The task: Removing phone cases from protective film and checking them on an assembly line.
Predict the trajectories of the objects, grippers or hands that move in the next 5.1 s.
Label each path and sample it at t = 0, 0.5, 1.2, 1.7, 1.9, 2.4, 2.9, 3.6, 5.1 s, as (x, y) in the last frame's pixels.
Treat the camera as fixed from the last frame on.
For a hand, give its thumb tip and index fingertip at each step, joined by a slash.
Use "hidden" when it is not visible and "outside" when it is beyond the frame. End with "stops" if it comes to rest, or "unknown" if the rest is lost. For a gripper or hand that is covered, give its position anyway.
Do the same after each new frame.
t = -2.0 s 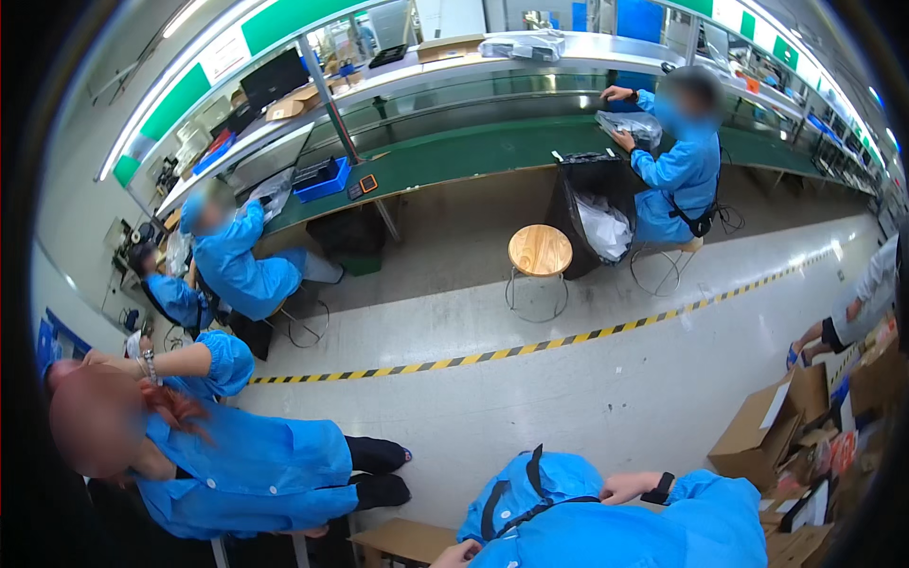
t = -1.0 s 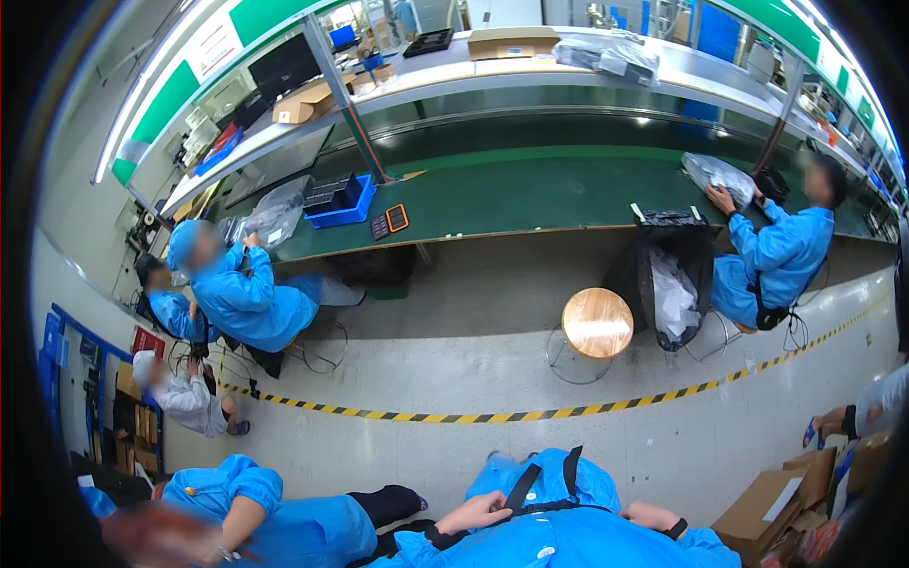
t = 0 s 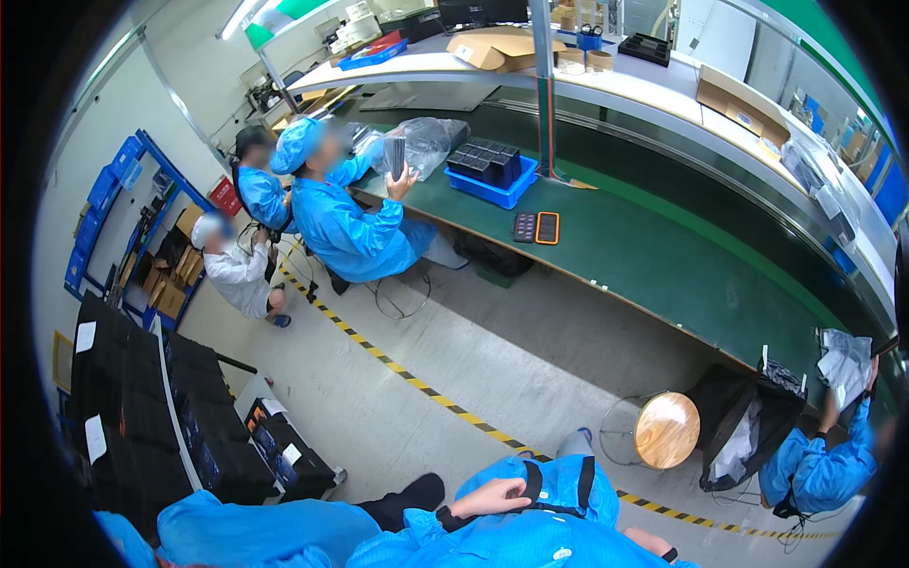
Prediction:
large clear plastic bag of phone cases: (821, 182) (821, 182) (821, 182) (821, 182) (821, 182) (826, 186) (853, 222) (754, 225) (743, 275)
left hand: (531, 502)/(517, 498) (634, 397)/(628, 396) (679, 301)/(673, 301) (759, 178)/(762, 173) (777, 160)/(779, 147) (796, 147)/(796, 146) (834, 164)/(836, 162) (714, 165)/(717, 172) (699, 283)/(691, 285)
right hand: (612, 547)/(610, 545) (699, 465)/(694, 465) (770, 347)/(769, 345) (840, 277)/(851, 277) (846, 264)/(849, 268) (859, 278)/(856, 277) (892, 342)/(892, 342) (778, 306)/(772, 314) (760, 328)/(769, 317)

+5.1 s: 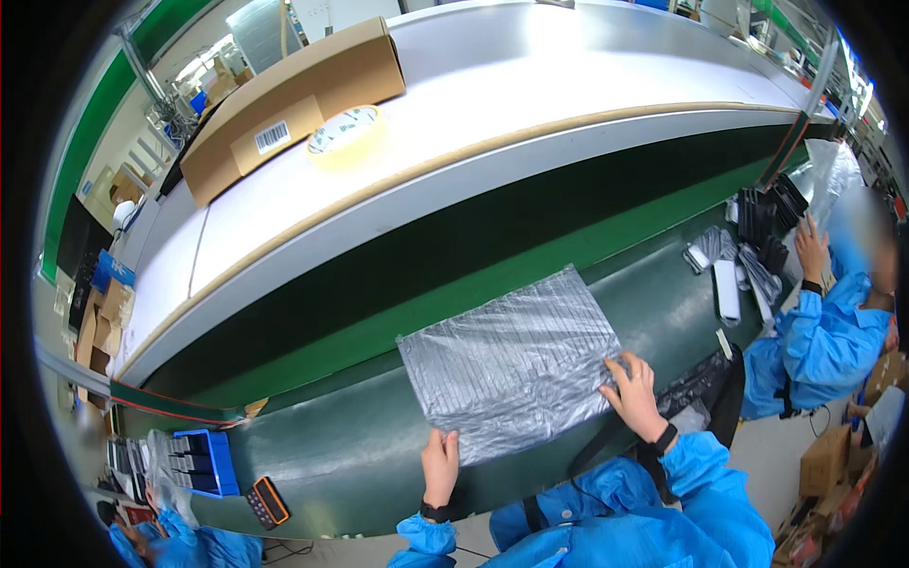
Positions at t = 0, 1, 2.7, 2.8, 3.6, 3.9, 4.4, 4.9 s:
large clear plastic bag of phone cases: (511, 366) (529, 382) (516, 386) (516, 385) (528, 394) (527, 390) (522, 380) (522, 388)
left hand: (454, 437)/(446, 447) (474, 506)/(472, 511) (615, 403)/(613, 392) (614, 402)/(614, 393) (585, 481)/(595, 466) (560, 461)/(553, 448) (551, 450)/(548, 448) (664, 506)/(641, 502)
right hand: (604, 392)/(609, 364) (544, 418)/(556, 382) (615, 434)/(611, 416) (613, 435)/(610, 418) (643, 449)/(639, 449) (612, 452)/(610, 446) (626, 474)/(624, 472) (711, 454)/(709, 451)

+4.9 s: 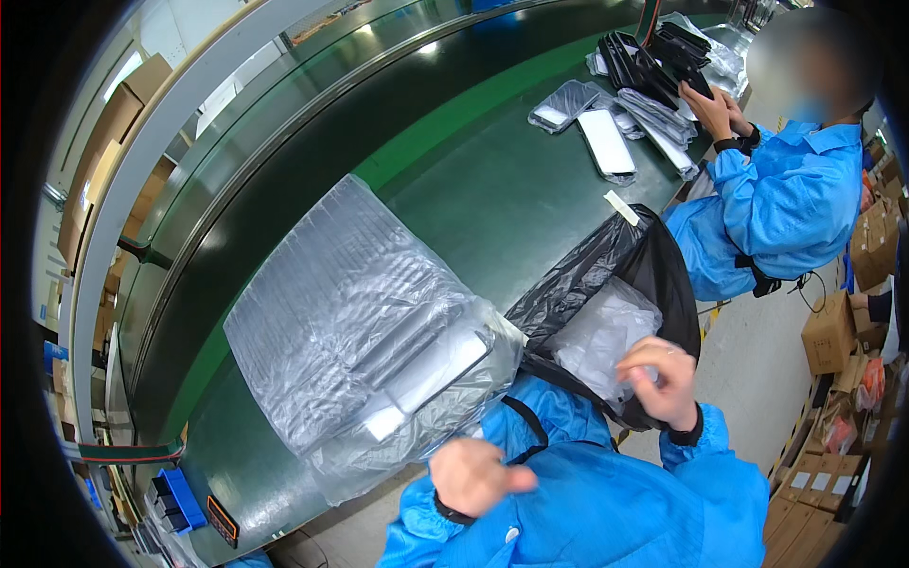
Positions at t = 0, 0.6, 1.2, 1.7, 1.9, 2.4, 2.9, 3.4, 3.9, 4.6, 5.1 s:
large clear plastic bag of phone cases: (366, 338) (366, 338) (366, 338) (366, 338) (366, 338) (358, 333) (356, 340) (354, 329) (338, 308) (425, 210) (438, 201)
left hand: (547, 473)/(500, 470) (514, 453)/(515, 418) unknown
right hand: (631, 370)/(625, 366) (695, 373)/(685, 308) unknown

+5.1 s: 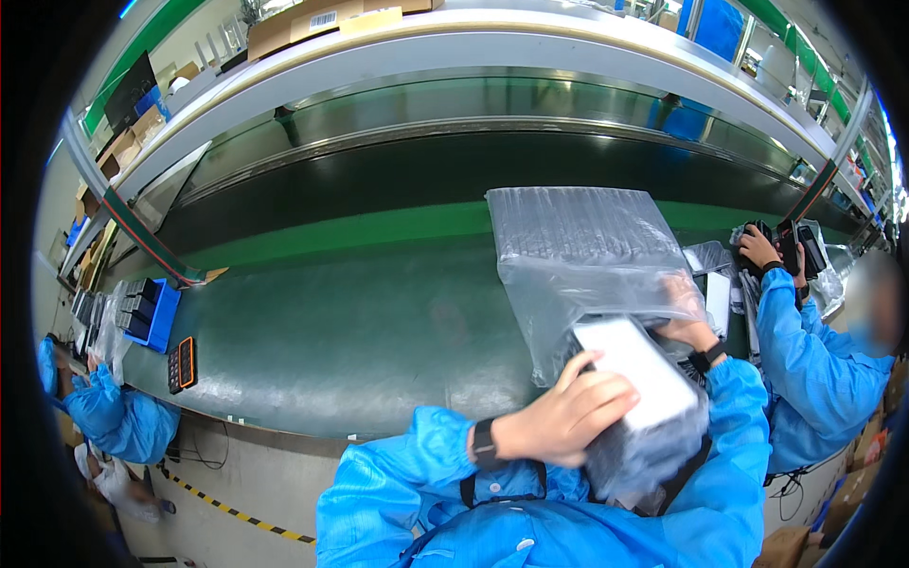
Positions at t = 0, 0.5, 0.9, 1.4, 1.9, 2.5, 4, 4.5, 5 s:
stack of sleeved phone cases: (639, 402) (359, 373) (364, 348) (354, 310) (346, 282) (328, 287) stops
stack of sleeved phone cases: hidden (538, 288) (400, 312) (400, 297) (397, 288) (397, 300) stops
black phone case: hidden hidden hidden hidden hidden (431, 273) (581, 480) (635, 460) (719, 484)
clear sleeve with white foam insert: hidden hidden hidden hidden hidden (430, 276) (581, 491) (622, 455) (648, 456)
left hand: (593, 438)/(630, 397) (348, 412)/(382, 375) (325, 364)/(324, 321) (347, 333)/(312, 304) (368, 297)/(328, 265) (347, 302)/(333, 281) (528, 472)/(535, 470) (586, 443)/(577, 436) (633, 448)/(640, 424)
right hand: (660, 323)/(663, 283) (557, 362)/(596, 272) (390, 320)/(422, 273) (408, 293)/(424, 269) (411, 276)/(425, 266) (436, 283)/(439, 269) (630, 489)/(621, 464) (684, 469)/(677, 466) (747, 509)/(736, 506)

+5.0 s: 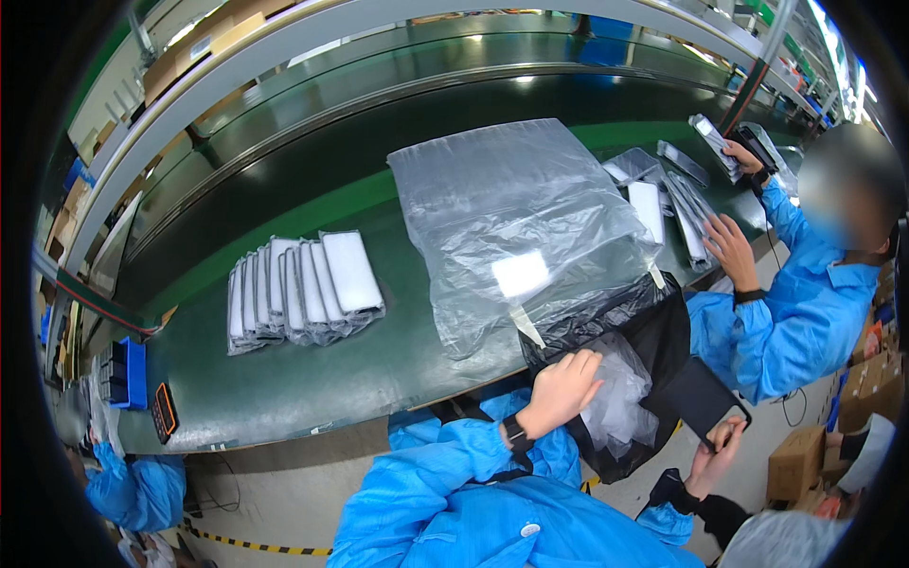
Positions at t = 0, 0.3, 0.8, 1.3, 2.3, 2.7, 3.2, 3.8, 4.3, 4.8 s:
black phone case: (706, 402) (557, 408) (370, 377) (367, 377) (356, 381) stops
black phone case: (351, 271) (351, 271) (345, 266) (359, 248) (385, 409) (427, 408) (466, 400) (713, 393) (711, 430) (604, 402)
clear sleeve with white foam insert: (351, 271) (351, 271) (345, 266) (361, 250) (386, 415) (418, 420) (453, 406) (578, 409) (612, 382) (606, 358)
left hand: (597, 381)/(596, 353) (529, 438)/(537, 390) (377, 406)/(370, 374) (368, 407)/(367, 378) (307, 425)/(334, 405) (369, 420)/(370, 429) (418, 425)/(402, 409) (536, 411)/(539, 389) (588, 369)/(591, 365) (584, 437)/(595, 400)
right hand: (745, 424)/(731, 422) (604, 387)/(583, 401) (347, 303)/(374, 270) (365, 269)/(383, 248) (451, 415)/(436, 402) (480, 403)/(476, 380) (515, 401)/(524, 393) (740, 408)/(728, 402) (736, 449)/(731, 437) (652, 403)/(623, 407)

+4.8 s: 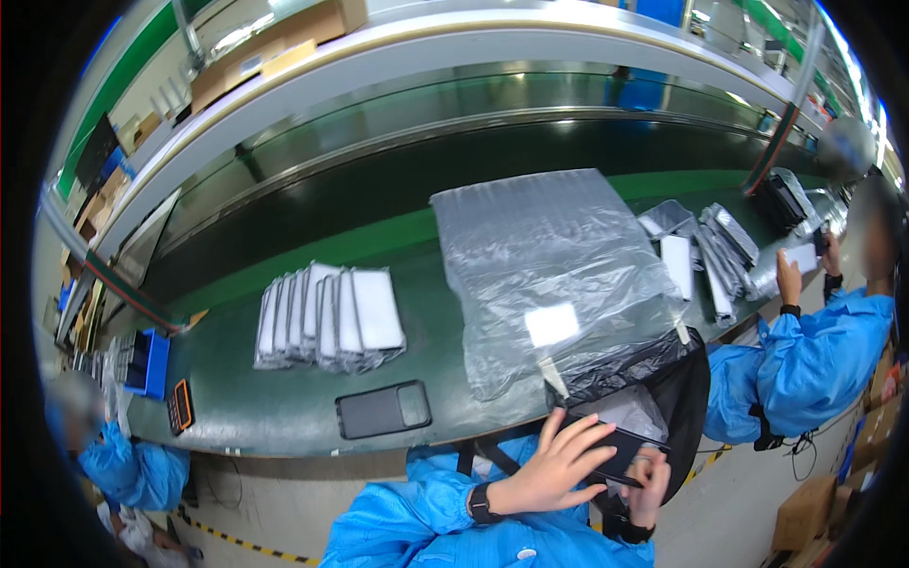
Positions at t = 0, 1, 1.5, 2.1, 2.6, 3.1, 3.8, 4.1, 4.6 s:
black phone case: (619, 453) (393, 409) (389, 408) (380, 408) stops
black phone case: (376, 310) (377, 303) (378, 297) (399, 445) (441, 446) (467, 438) (724, 449) (643, 430) (385, 418)
clear sleeve with white foam insert: (376, 310) (377, 303) (378, 297) (399, 448) (453, 455) (457, 448) (623, 429) hidden hidden
left hand: (596, 484)/(611, 451) (384, 441)/(388, 395) (388, 439)/(381, 393) (361, 455)/(362, 445) (375, 459)/(401, 447) (404, 454)/(409, 444) (605, 443)/(608, 419) (584, 469)/(597, 438) (385, 442)/(381, 394)
right hand: (666, 456)/(637, 457) (374, 332)/(400, 300) (418, 322)/(405, 300) (463, 446)/(455, 418) (505, 430)/(484, 423) (510, 434)/(520, 429) (762, 466)/(749, 460) (702, 434)/(676, 432) (492, 434)/(477, 424)

